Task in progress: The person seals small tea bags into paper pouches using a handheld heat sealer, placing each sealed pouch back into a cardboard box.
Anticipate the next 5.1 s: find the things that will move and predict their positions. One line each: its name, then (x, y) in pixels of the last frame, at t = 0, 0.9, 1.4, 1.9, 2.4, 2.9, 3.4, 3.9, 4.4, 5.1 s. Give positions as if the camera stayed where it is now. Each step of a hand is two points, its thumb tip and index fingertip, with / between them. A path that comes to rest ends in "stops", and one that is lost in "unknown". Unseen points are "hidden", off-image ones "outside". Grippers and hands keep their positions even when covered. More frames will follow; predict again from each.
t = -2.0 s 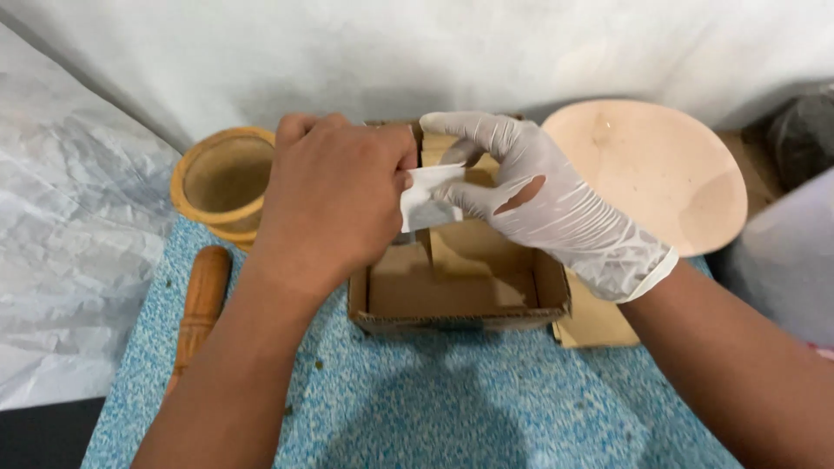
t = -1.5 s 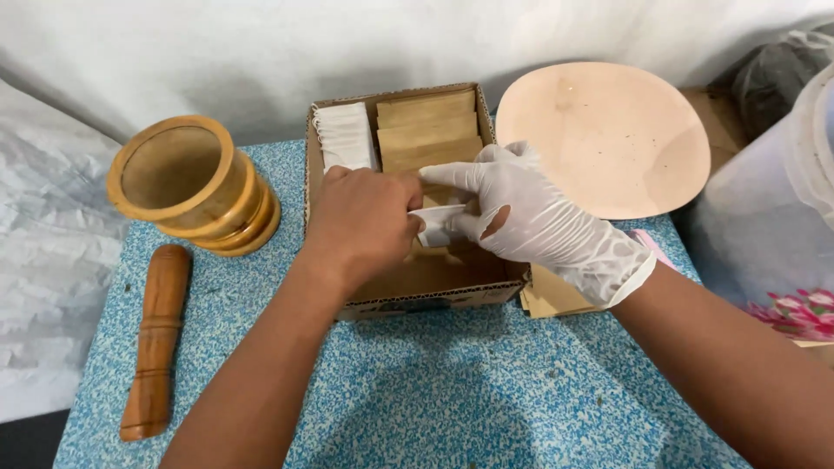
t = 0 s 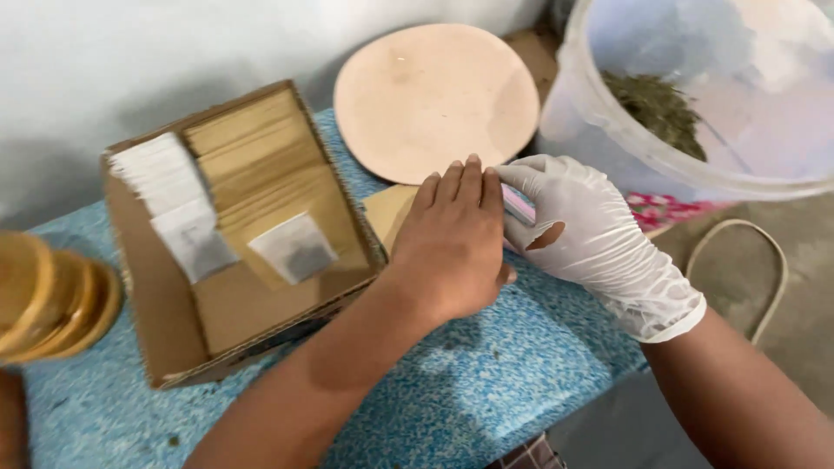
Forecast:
white filled tea bag: (294, 249) (294, 249) (294, 249) (294, 249) (295, 256) (279, 239) (265, 241) (257, 242) stops
pink handheld heat sealer: (520, 208) (518, 196) (273, 188) (283, 198) (293, 197) (274, 202) (253, 208) (240, 211) (235, 217) (234, 219)
left hand: (509, 271)/(490, 171) (457, 206)/(464, 196) (205, 246)/(151, 209) (254, 265)/(240, 255) (259, 260)/(254, 257) (236, 248)/(224, 252) (217, 247)/(212, 249) (229, 256)/(212, 255) (224, 251)/(215, 242) (230, 252)/(219, 242)
right hand: (508, 211)/(491, 178) (511, 215)/(497, 164) (292, 213)/(253, 151) (285, 222)/(265, 181) (297, 222)/(279, 174) (300, 195)/(269, 187) (277, 206)/(249, 196) (251, 215)/(239, 205) (266, 207)/(221, 187) (259, 214)/(224, 189)

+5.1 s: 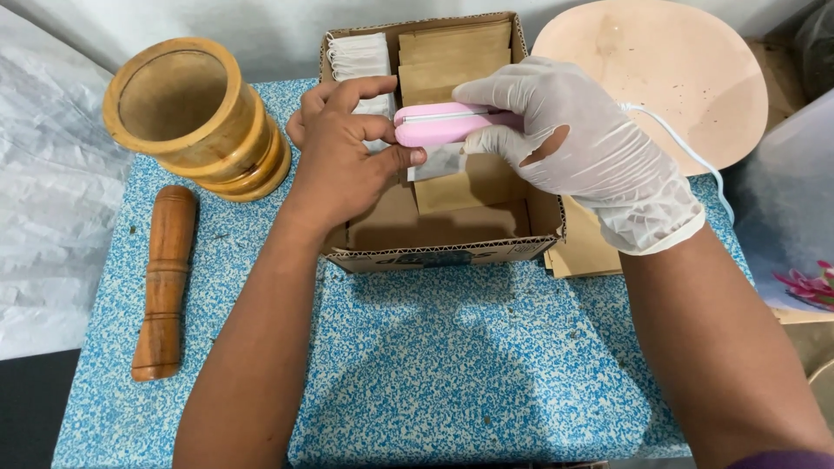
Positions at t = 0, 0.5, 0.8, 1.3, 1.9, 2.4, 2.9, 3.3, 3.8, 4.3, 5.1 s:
white filled tea bag: (438, 160) (436, 162) (418, 161) (419, 168) stops
pink handheld heat sealer: (467, 124) (453, 125) (435, 122) (438, 124) stops
left hand: (430, 157)/(421, 145) (430, 146)/(416, 112) (412, 126)/(404, 120) (415, 134)/(404, 128) stops
right hand: (479, 129)/(460, 93) (463, 131)/(448, 101) (441, 130)/(437, 94) (435, 133)/(439, 78) (430, 139)/(429, 66) (427, 143)/(433, 68) (425, 147)/(433, 68) (426, 146)/(432, 69) stops

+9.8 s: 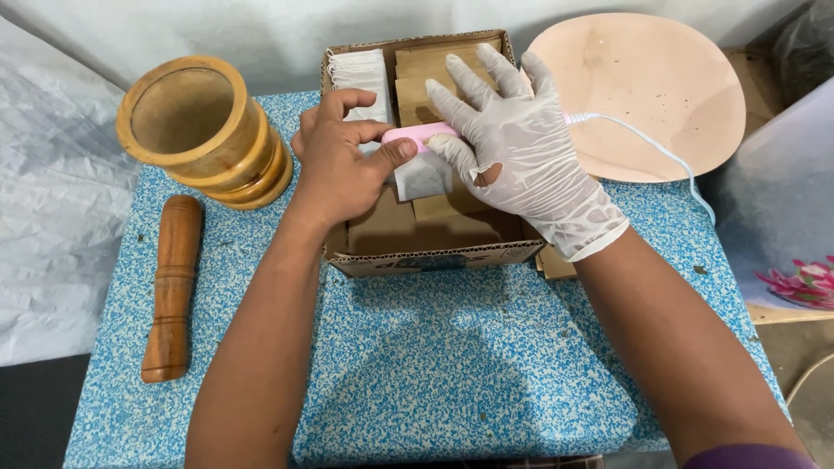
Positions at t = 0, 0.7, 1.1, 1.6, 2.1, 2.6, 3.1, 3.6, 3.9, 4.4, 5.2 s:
white filled tea bag: (422, 176) (422, 175) (423, 175) (423, 176) (427, 176) (432, 212) stops
pink handheld heat sealer: (438, 132) (438, 132) (438, 131) (438, 131) (443, 133) (445, 132) (455, 117) (476, 119) (539, 130) (730, 223) (721, 243)
left hand: (416, 145)/(404, 136) (415, 145)/(405, 139) (415, 146)/(405, 138) (415, 145)/(405, 138) (420, 148)/(408, 135) (425, 150)/(409, 121) (416, 136)/(406, 89) (416, 142)/(401, 81) (451, 155)/(437, 79) (665, 230)/(690, 198) (610, 251)/(614, 236)
right hand: (437, 141)/(433, 88) (437, 141)/(434, 88) (436, 141)/(434, 88) (436, 141)/(434, 88) (441, 155)/(464, 122) (442, 149)/(465, 115) (436, 137)/(468, 99) (477, 151)/(452, 81) (537, 159)/(515, 91) (685, 230)/(715, 194) (660, 263)/(709, 240)

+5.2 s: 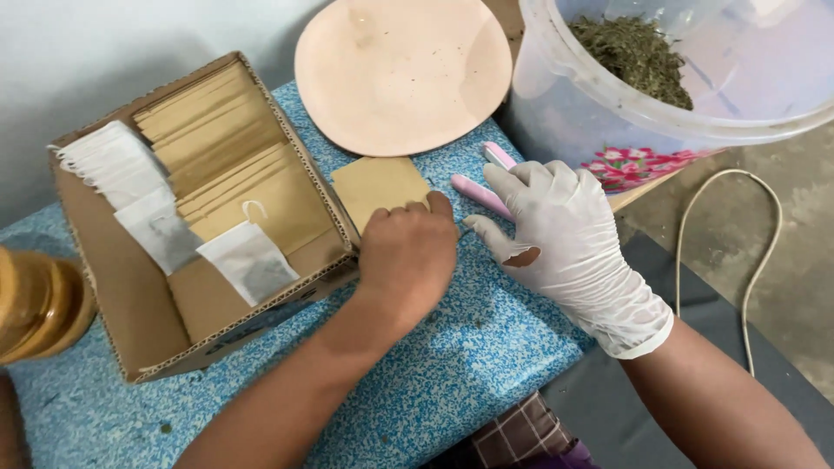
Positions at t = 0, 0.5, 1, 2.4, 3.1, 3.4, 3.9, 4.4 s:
pink handheld heat sealer: (495, 186) (488, 185) hidden (502, 223) stops
brown paper pouch: (382, 190) (395, 188) (216, 192) (110, 235) (103, 246) (72, 251) (64, 239) (92, 231)
left hand: (432, 225)/(430, 209) (436, 205)/(443, 193) (140, 157)/(99, 132) (213, 247)/(110, 190) (211, 245)/(80, 190) (177, 253)/(72, 191) (193, 249)/(11, 185) (196, 246)/(53, 180)
right hand: (468, 221)/(496, 183) (466, 216)/(458, 171) (329, 197)/(341, 55) (169, 228)/(131, 175) (137, 243)/(131, 216) (92, 259)/(121, 252) (57, 258)/(111, 255) (81, 250)/(111, 248)

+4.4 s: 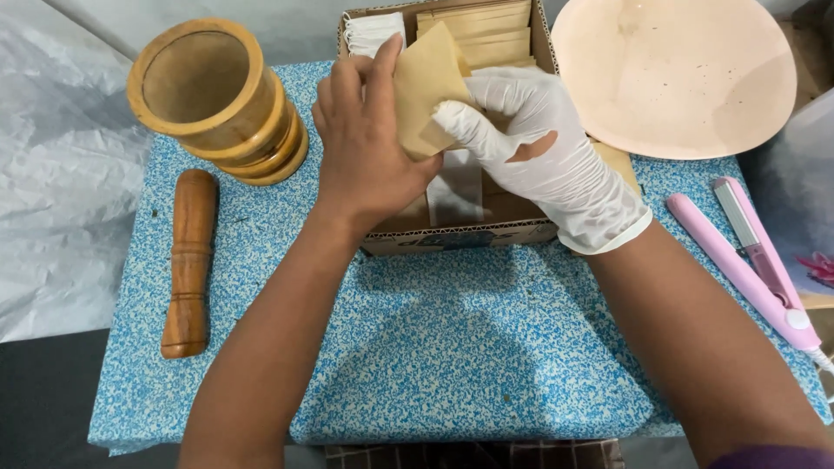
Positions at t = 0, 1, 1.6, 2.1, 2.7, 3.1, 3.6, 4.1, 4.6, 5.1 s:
brown paper pouch: (427, 95) (428, 90) (434, 100) (437, 102) (440, 110) (434, 108) (435, 107) (430, 111) (430, 119) (441, 133)
left hand: (442, 150)/(394, 40) (466, 143)/(393, 30) (437, 164)/(407, 43) (436, 167)/(410, 42) (433, 167)/(423, 49) (434, 161)/(416, 44) (437, 152)/(415, 48) (461, 159)/(421, 55) (476, 179)/(419, 68) (475, 193)/(428, 88)
right hand: (436, 106)/(431, 116) (447, 102)/(442, 120) (468, 84)/(445, 68) (456, 96)/(440, 69) (453, 100)/(433, 68) (455, 104)/(432, 67) (439, 120)/(449, 133) (459, 107)/(443, 73) (465, 165)/(490, 94) (487, 137)/(490, 123)

